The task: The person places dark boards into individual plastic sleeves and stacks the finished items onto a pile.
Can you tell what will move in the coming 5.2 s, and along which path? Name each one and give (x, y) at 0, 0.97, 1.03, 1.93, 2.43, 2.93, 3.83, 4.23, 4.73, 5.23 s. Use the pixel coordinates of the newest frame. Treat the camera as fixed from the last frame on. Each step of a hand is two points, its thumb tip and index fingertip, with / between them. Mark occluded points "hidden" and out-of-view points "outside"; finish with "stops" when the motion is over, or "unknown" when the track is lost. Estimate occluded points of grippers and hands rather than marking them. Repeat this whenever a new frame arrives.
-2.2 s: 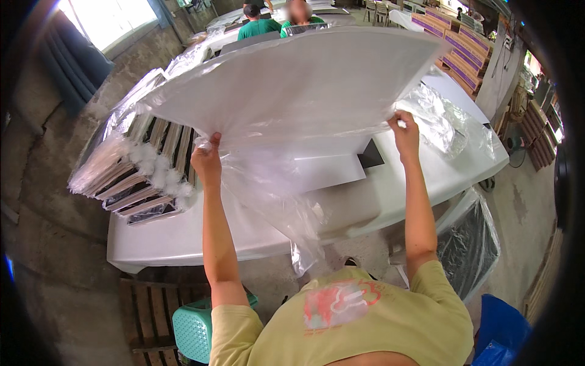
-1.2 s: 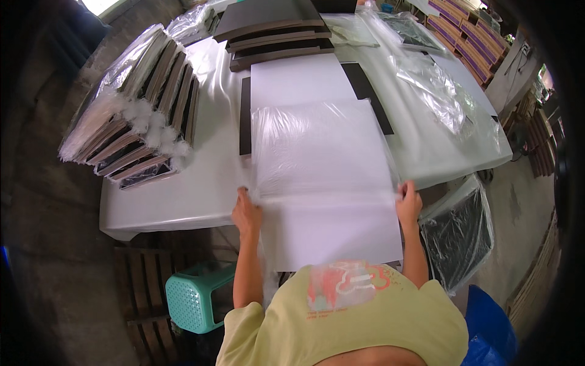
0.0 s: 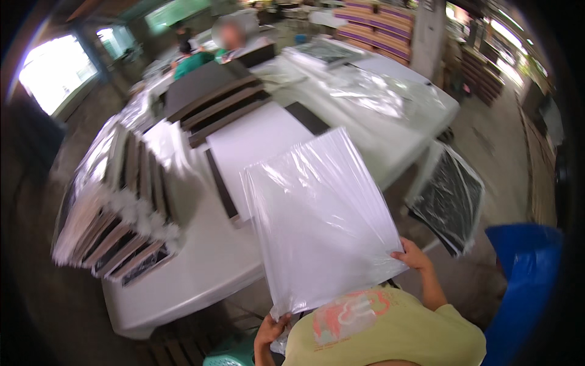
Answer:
dark board with white reverse: (315, 220) (448, 209) (445, 206) (445, 190) stops
clear plastic sleeve: (315, 220) (448, 209) (445, 206) (445, 190) stops
clear plastic sleeve: (281, 340) (410, 213) (410, 210) (351, 231) (310, 232) (304, 235) (310, 243) (332, 235) (349, 187) (350, 197)
left hand: (288, 315)/(288, 312) (404, 194)/(380, 178) (400, 187)/(375, 173) (335, 242)/(294, 223) (297, 214)/(296, 215) (292, 215)/(283, 210) (215, 300)/(221, 262) (266, 240)/(272, 224) (264, 238)/(273, 227) (291, 241)/(295, 233)
right hand: (390, 253)/(387, 239) (465, 242)/(467, 241) (466, 240)/(469, 238) (327, 206)/(327, 201) (299, 207)/(298, 202) (298, 205)/(303, 216) (356, 171)/(349, 178) (361, 192)/(343, 195) (416, 131)/(392, 117) (384, 153)/(372, 149)

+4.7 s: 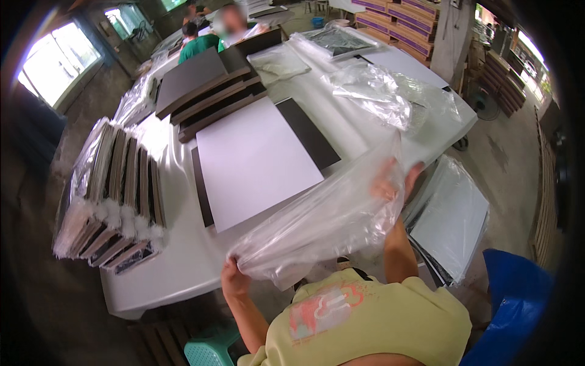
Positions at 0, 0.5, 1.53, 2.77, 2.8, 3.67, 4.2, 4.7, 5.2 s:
dark board with white reverse: (254, 162) (254, 162) (254, 162) (253, 164) (253, 168) (274, 210) (279, 213) (260, 216) (219, 109)
clear plastic sleeve: (320, 224) (316, 233) (285, 239) (270, 227) (270, 231) (292, 261) (296, 246) (249, 233) (212, 116)
left hand: (227, 261)/(240, 248) (257, 263)/(266, 252) (218, 281)/(245, 254) (227, 242)/(220, 231) (229, 249)/(223, 239) (246, 276)/(240, 268) (241, 264)/(236, 261) (151, 234)/(148, 218) (176, 202)/(180, 202)
right hand: (420, 163)/(393, 141) (376, 183)/(364, 172) (398, 175)/(367, 150) (342, 181)/(336, 167) (346, 185)/(341, 173) (366, 219)/(364, 214) (353, 203)/(353, 194) (365, 137)/(349, 120) (325, 126)/(330, 131)

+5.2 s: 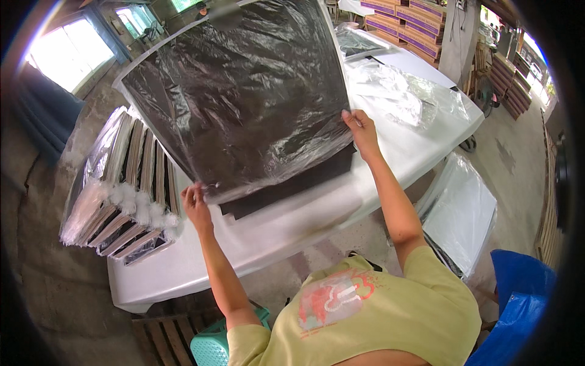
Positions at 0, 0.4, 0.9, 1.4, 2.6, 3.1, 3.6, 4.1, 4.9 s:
dark board with white reverse: (242, 96) (297, 210) (309, 226) (354, 205) (459, 213) stops
clear plastic sleeve: (242, 96) (285, 171) (307, 207) (346, 207) (458, 214) stops
clear plastic sleeve: hidden hidden hidden hidden (399, 86) (397, 75) (403, 66) (396, 38) (426, 137)
left hand: (195, 188)/(198, 189) (254, 250)/(232, 228) (244, 271)/(240, 268) (294, 288)/(288, 276) (401, 109)/(405, 92) (394, 63)/(395, 62) (409, 63)/(411, 62) (371, 8)/(368, 5) (412, 151)/(401, 151)
right hand: (342, 115)/(346, 121) (346, 197)/(347, 170) (389, 246)/(388, 238) (431, 260)/(433, 248) (477, 228)/(482, 222) (414, 101)/(421, 92) (415, 72)/(429, 61) (427, 138)/(427, 132) (439, 125)/(435, 115)

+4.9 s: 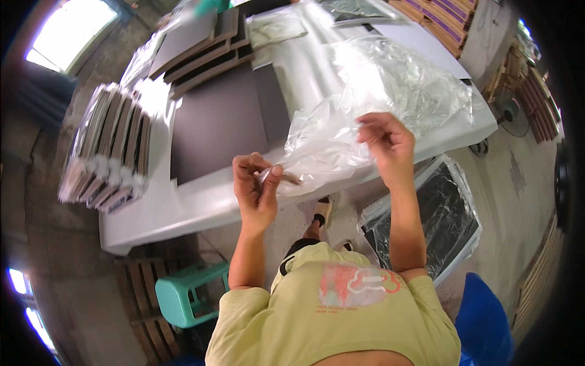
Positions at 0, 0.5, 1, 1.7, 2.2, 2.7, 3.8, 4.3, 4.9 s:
clear plastic sleeve: (324, 146) (245, 251) (193, 270) (193, 264) (240, 235) (237, 230) (181, 217) (169, 215) (192, 206)
left hand: (278, 167)/(263, 165) (198, 256)/(194, 255) (169, 265)/(161, 257) (180, 239)/(186, 240) (217, 295)/(219, 284) (171, 266)/(183, 234) (136, 223)/(143, 210) (134, 210)/(141, 193) (144, 219)/(148, 204)
right hand: (357, 131)/(357, 115) (245, 207)/(243, 180) (188, 236)/(187, 218) (193, 234)/(194, 243) (330, 139)/(324, 147) (353, 135)/(331, 145) (222, 211)/(225, 207) (233, 188)/(221, 182) (254, 215)/(250, 190)

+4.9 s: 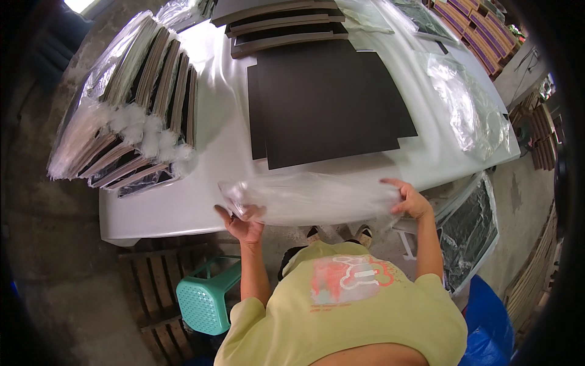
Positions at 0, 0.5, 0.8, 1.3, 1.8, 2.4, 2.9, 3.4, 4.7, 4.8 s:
dark board with white reverse: (322, 105) (322, 105) (321, 100) (326, 103) (333, 145) (335, 147) (341, 153) (335, 133) (275, 78) (315, 92)
clear plastic sleeve: (311, 199) (328, 169) (331, 158) (336, 160) (348, 219) (350, 212) (355, 193) (344, 185) outside outside
left hand: (212, 212)/(226, 190) (263, 178)/(256, 169) (271, 166)/(263, 159) (264, 168)/(261, 157) (280, 234)/(277, 228) (281, 214)/(277, 207) (261, 189)/(262, 187) (271, 183)/(268, 175) (148, 69)/(166, 56) (170, 86)/(179, 72)
right hand: (392, 213)/(383, 184) (392, 147)/(403, 135) (388, 149)/(399, 137) (402, 152)/(403, 134) (410, 203)/(412, 196) (416, 200)/(417, 192) (426, 157)/(424, 150) (408, 161)/(411, 150) (418, 53)/(458, 6) (410, 62)/(444, 8)

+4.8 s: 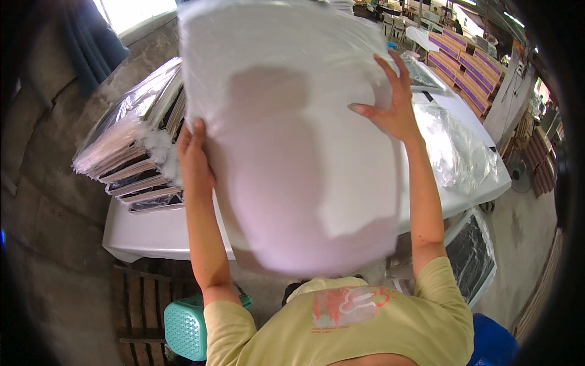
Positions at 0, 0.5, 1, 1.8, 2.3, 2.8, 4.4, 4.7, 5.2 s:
dark board with white reverse: (297, 137) (326, 222) (324, 219) (316, 221) (332, 222) (335, 218) (447, 272) (452, 270) (522, 228)
clear plastic sleeve: (283, 46) (313, 171) (320, 188) (313, 200) (332, 222) (335, 218) (447, 272) (452, 270) (522, 228)
clear plastic sleeve: hidden hidden hidden hidden hidden hidden (448, 149) (465, 138) (494, 112)
left hand: (200, 118)/(205, 111) (275, 208)/(267, 200) (258, 226)/(253, 215) (319, 242)/(329, 219) (248, 281)/(251, 279) (266, 237)/(260, 236) (439, 168)/(441, 163) (451, 116)/(452, 116) (484, 101)/(483, 97)
right hand: (356, 106)/(377, 58) (350, 184)/(348, 173) (394, 205)/(391, 189) (381, 245)/(389, 248) (396, 283)/(396, 277) (398, 256)/(393, 258) (436, 331)/(441, 332) (459, 318)/(464, 318) (496, 165)/(512, 148)

